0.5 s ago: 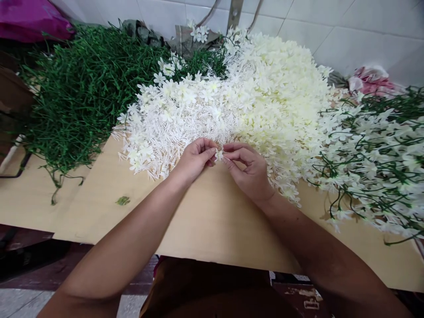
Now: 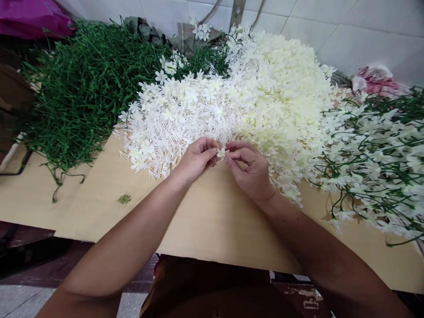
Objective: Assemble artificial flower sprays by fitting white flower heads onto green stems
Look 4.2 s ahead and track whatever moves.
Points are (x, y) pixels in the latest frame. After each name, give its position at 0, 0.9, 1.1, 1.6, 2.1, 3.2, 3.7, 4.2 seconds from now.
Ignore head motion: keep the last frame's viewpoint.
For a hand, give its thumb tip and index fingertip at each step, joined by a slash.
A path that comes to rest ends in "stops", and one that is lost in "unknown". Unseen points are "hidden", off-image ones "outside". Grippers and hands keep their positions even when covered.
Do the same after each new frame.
small white flower head: (222, 154) (223, 155) (229, 152) (229, 153) (227, 155) (229, 154) (231, 161) (229, 161)
left hand: (218, 150)/(217, 149) (224, 155)/(221, 154) (226, 153)/(224, 149) (226, 154)/(225, 159) (226, 154)/(222, 160) (227, 157)/(224, 162) (229, 161)/(222, 165) (226, 162)/(224, 165)
right hand: (228, 158)/(225, 160) (226, 157)/(226, 161) (228, 153)/(234, 156) (227, 158)/(234, 157) (222, 160)/(228, 160) (233, 154)/(235, 156) (232, 157)/(237, 157) (227, 166)/(230, 160)

